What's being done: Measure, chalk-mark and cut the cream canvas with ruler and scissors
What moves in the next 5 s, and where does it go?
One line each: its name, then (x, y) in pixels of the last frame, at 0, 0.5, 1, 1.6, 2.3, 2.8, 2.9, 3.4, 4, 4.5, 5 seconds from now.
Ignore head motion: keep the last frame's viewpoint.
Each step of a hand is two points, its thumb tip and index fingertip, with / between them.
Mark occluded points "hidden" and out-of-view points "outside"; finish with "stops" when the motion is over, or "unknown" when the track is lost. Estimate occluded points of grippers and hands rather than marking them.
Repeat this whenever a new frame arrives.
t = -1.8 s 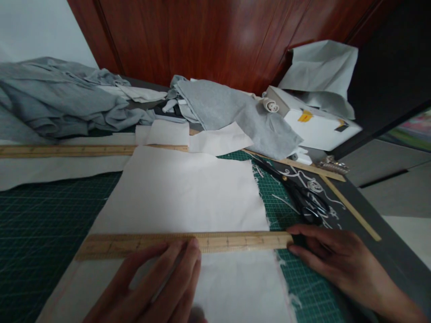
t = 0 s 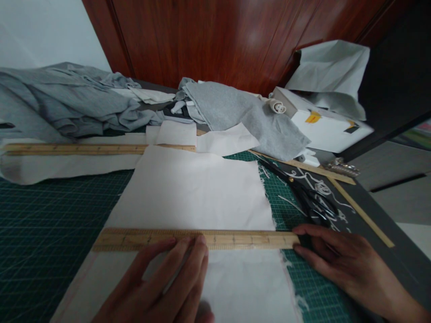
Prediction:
wooden ruler: (196, 239) (196, 240) (195, 244) (183, 243) (181, 247) (177, 249) (177, 250) (179, 250) (179, 248) (180, 248) (174, 249)
pink tailor's chalk: hidden hidden (274, 216) (107, 221) (99, 232) (101, 233) (104, 235) (108, 235) (103, 226) (82, 236) (111, 232)
left hand: (211, 301)/(208, 266) (215, 308)/(212, 265) (218, 313)/(207, 265) (207, 284)/(208, 254) (193, 278)/(206, 256) (201, 281)/(204, 259) (204, 282)/(205, 258) (216, 290)/(209, 260) (206, 285)/(208, 259) (217, 291)/(208, 260) (214, 293)/(210, 261)
right hand: (298, 245)/(292, 235) (318, 227)/(304, 218) (272, 219)/(266, 202) (108, 224)/(102, 233) (99, 227)/(94, 243) (99, 231)/(103, 248) (101, 232)/(107, 249) (113, 230)/(108, 245) (104, 222)/(101, 236) (86, 230)/(88, 246) (116, 228)/(114, 246)

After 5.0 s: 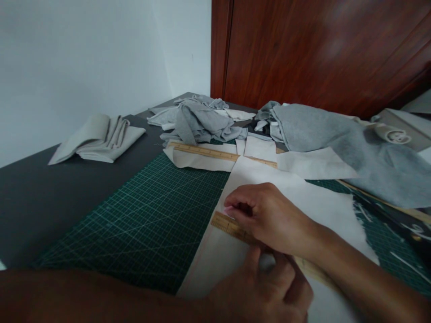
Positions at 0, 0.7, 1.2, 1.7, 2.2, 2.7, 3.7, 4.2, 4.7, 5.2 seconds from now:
wooden ruler: (259, 243) (257, 243) (257, 242) (259, 243) (256, 242) (262, 242) (261, 244) (270, 245) (264, 241) (263, 242)
pink tailor's chalk: (228, 209) (227, 210) (237, 215) (227, 210) (224, 208) (239, 217) (225, 208) (233, 195) (250, 217) (251, 221)
left hand: (310, 305)/(297, 272) (310, 311)/(295, 281) (313, 322)/(293, 288) (316, 319)/(295, 284) outside/(294, 291) outside/(295, 284) outside/(294, 291) outside/(293, 285) outside/(292, 289) outside/(291, 289)
right hand: (230, 208)/(230, 220) (229, 209)/(225, 220) (240, 215)/(235, 226) (231, 208)/(225, 217) (225, 205)/(221, 212) (246, 215)/(237, 223) (233, 208)/(229, 217) (235, 195)/(228, 200) (255, 215)/(248, 224) (255, 220)/(251, 230)

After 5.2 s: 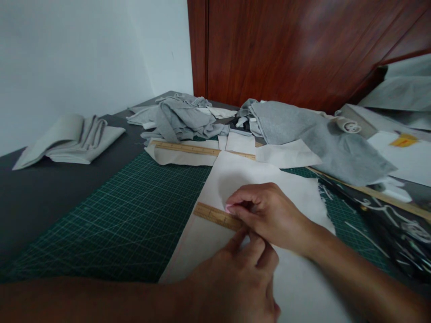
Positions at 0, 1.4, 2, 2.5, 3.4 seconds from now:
wooden ruler: (242, 227) (245, 226) (247, 226) (251, 227) (260, 227)
pink tailor's chalk: (229, 208) (248, 215) (266, 222) (310, 238) (362, 253)
left hand: (278, 298)/(265, 263) (278, 301)/(268, 265) (278, 297)/(273, 256) (282, 305)/(273, 258) (281, 292)/(274, 251)
right hand: (233, 207)/(229, 216) (254, 215)/(250, 223) (274, 222)/(269, 232) (318, 240)/(314, 251) (376, 254)/(363, 258)

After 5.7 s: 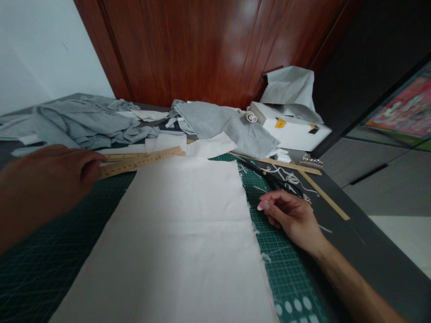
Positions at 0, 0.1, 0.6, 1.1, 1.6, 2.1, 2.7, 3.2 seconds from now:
wooden ruler: hidden (110, 168) (110, 179) stops
pink tailor's chalk: (263, 205) (264, 205) (256, 214) (253, 217) (251, 216) (250, 214) (248, 208) (251, 211)
right hand: (261, 203)/(261, 203) (261, 205)/(261, 204) (252, 213)/(256, 212) (248, 216)/(254, 213) (246, 215)/(253, 212) (246, 214)/(251, 210) (245, 207)/(250, 203) (250, 209)/(253, 206)

